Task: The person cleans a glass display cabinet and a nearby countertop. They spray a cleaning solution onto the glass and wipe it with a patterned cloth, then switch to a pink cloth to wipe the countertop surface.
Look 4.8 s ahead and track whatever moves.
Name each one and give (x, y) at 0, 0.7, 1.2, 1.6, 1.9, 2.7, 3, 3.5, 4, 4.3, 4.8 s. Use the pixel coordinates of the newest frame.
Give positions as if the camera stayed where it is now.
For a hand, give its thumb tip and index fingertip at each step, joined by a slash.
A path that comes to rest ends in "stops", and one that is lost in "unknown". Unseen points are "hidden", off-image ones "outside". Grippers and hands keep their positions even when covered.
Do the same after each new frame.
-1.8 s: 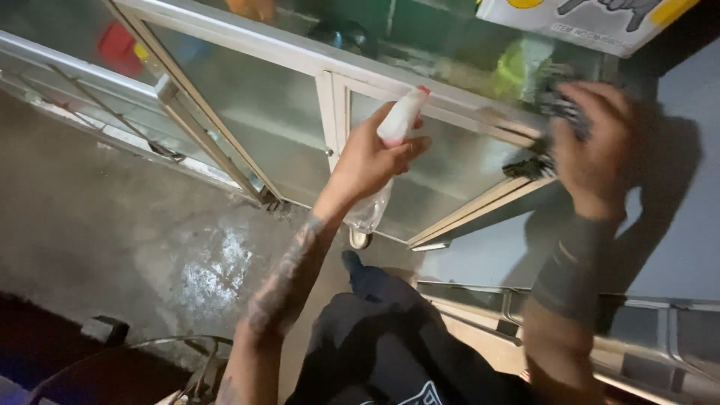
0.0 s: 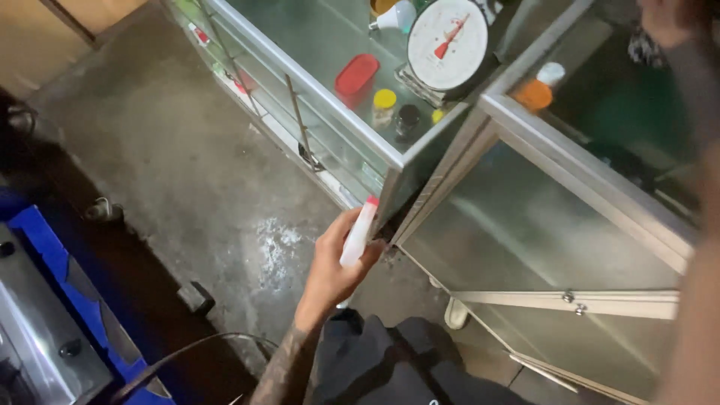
clear spray bottle with red nozzle: (354, 247) (351, 177) (356, 150) (344, 140) (332, 124) (310, 111) (301, 104) (291, 123) (265, 109) (254, 104) (221, 89)
black-and-white patterned cloth: hidden (428, 172) (408, 114) (397, 90) (410, 137) (399, 109) (373, 65) (377, 94) (398, 50) (404, 51) (363, 36)
left hand: (383, 243)/(374, 209) (360, 185)/(363, 168) (362, 158)/(365, 145) (355, 145)/(360, 129) (345, 130)/(352, 112) (319, 119)/(330, 104) (310, 113)/(321, 94) (302, 128)/(312, 110) (274, 113)/(286, 92) (261, 108)/(273, 87) (228, 92)/(242, 73)

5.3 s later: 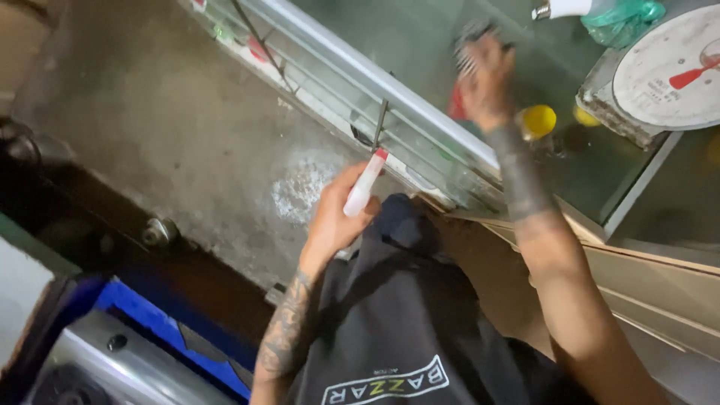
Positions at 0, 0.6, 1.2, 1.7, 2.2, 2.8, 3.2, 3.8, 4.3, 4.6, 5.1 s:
clear spray bottle with red nozzle: (359, 196) (348, 96) (330, 64) (298, 54) (250, 29) (223, 27) (198, 68) (188, 108) (167, 93) (149, 95) (75, 98)
black-and-white patterned cloth: (475, 47) (402, 69) (392, 27) outside (341, 1) outside outside outside outside outside outside
left hand: (371, 202)/(380, 169) (363, 101)/(362, 64) (347, 62)/(346, 32) (311, 57)/(316, 27) (264, 34)/outside (240, 32)/outside (214, 71)/(212, 41) (200, 102)/(187, 67) (181, 92)/(169, 56) (160, 97)/(140, 61) (90, 96)/(55, 70)
right hand: (464, 74)/(462, 50) (414, 100)/(406, 72) (411, 48)/(397, 24) (368, 7)/outside (361, 18)/outside outside outside outside outside outside (261, 14)/outside

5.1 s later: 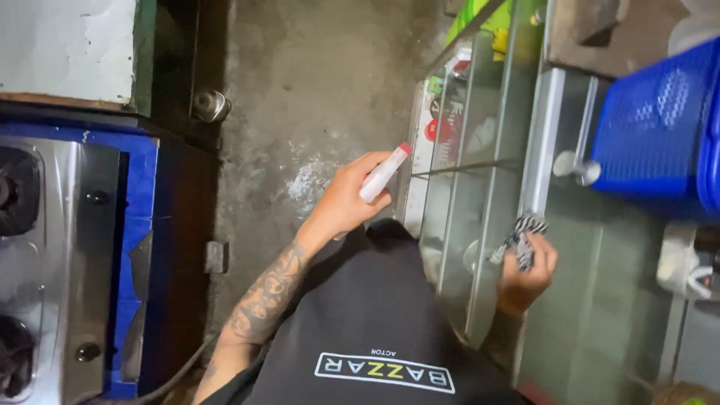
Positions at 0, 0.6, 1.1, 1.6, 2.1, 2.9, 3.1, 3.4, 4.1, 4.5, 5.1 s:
clear spray bottle with red nozzle: (377, 183) (346, 45) outside (125, 14) outside outside outside outside outside outside outside
black-and-white patterned cloth: (523, 240) (465, 49) outside (133, 68) (25, 69) (149, 78) (41, 65) (67, 61) (138, 82) (47, 83) outside
left hand: (386, 195)/(396, 159) (362, 52)/(354, 16) outside (129, 2)/(99, 4) outside outside outside outside outside outside outside
right hand: (510, 252)/(525, 233) (468, 70)/(477, 43) outside (151, 58)/(131, 68) (43, 56)/(33, 69) (154, 55)/(151, 73) (38, 59)/(36, 72) (72, 57)/(69, 67) (133, 67)/(137, 80) (65, 74)/(60, 86) outside

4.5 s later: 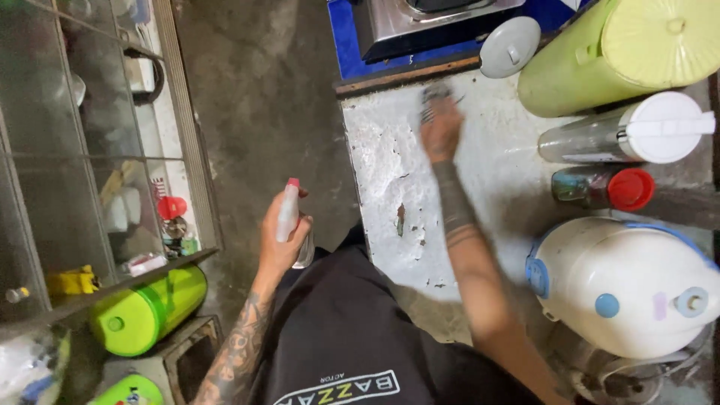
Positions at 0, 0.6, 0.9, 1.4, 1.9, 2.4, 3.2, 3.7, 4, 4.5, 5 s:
clear spray bottle with red nozzle: (290, 220) (305, 221) (311, 219) (312, 226) (319, 220) (315, 211) (326, 207) (338, 205) (390, 187) (420, 190) (412, 204)
black-and-white patterned cloth: (435, 101) (489, 108) (352, 163) (460, 126) (498, 117) (369, 169) (390, 184) (488, 228) stops
left hand: (308, 218)/(300, 191) (326, 219)/(318, 192) (329, 223)/(321, 194) (328, 229)/(321, 200) (334, 224)/(328, 194) (327, 219)/(321, 190) (337, 217)/(336, 198) (348, 216)/(354, 195) (396, 204)/(406, 181) (423, 206)/(438, 181) (416, 220)/(431, 195)
right hand: (426, 118)/(423, 102) (481, 122)/(489, 103) (366, 177)/(352, 163) (455, 132)/(454, 118) (483, 113)/(493, 100) (386, 180)/(369, 165) (398, 206)/(389, 181) (481, 242)/(493, 221) (485, 241)/(495, 218) (484, 238)/(493, 217) (484, 235)/(494, 216)

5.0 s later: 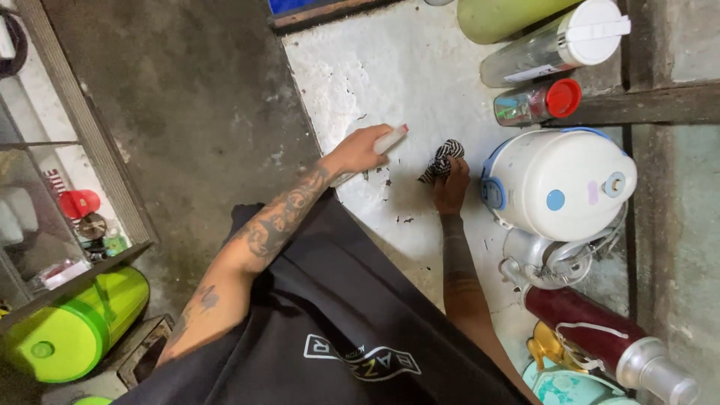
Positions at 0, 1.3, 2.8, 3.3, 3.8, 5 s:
clear spray bottle with red nozzle: (380, 146) (256, 200) (226, 288) (203, 324) (215, 260) (197, 131)
black-and-white patterned cloth: (444, 160) (457, 60) (433, 129) (400, 172) (371, 131) (365, 75)
left hand: (387, 161)/(398, 135) (274, 193)/(263, 167) (245, 285)/(239, 261) (224, 318)/(213, 295) (234, 255)/(226, 230) (221, 130)/(208, 99)
right hand: (442, 171)/(450, 150) (429, 74)/(436, 55) (424, 139)/(435, 124) (398, 191)/(400, 171) (374, 149)/(373, 131) (366, 90)/(361, 66)

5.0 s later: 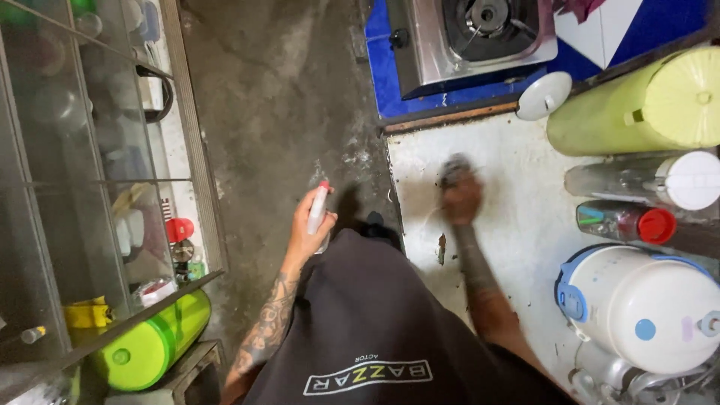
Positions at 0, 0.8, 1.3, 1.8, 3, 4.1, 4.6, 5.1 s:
clear spray bottle with red nozzle: (317, 216) (225, 174) (256, 113) (337, 56) outside outside outside hidden
black-and-white patterned cloth: (454, 172) (409, 163) (397, 162) (418, 148) (492, 168) hidden (511, 161) (511, 161)
pink cloth: (581, 8) (581, 8) (581, 8) (581, 8) (581, 8) hidden (407, 91) (385, 153)
left hand: (336, 216)/(331, 191) (298, 188)/(302, 161) (326, 159)/(340, 136) (359, 137)/(372, 108) (547, 123)/(567, 105) (467, 37)/(495, 21) outside (379, 42)/(431, 66)
right hand: (453, 184)/(452, 164) (402, 178)/(412, 161) (393, 175)/(403, 160) (405, 161)/(422, 149) (482, 170)/(500, 177) unknown

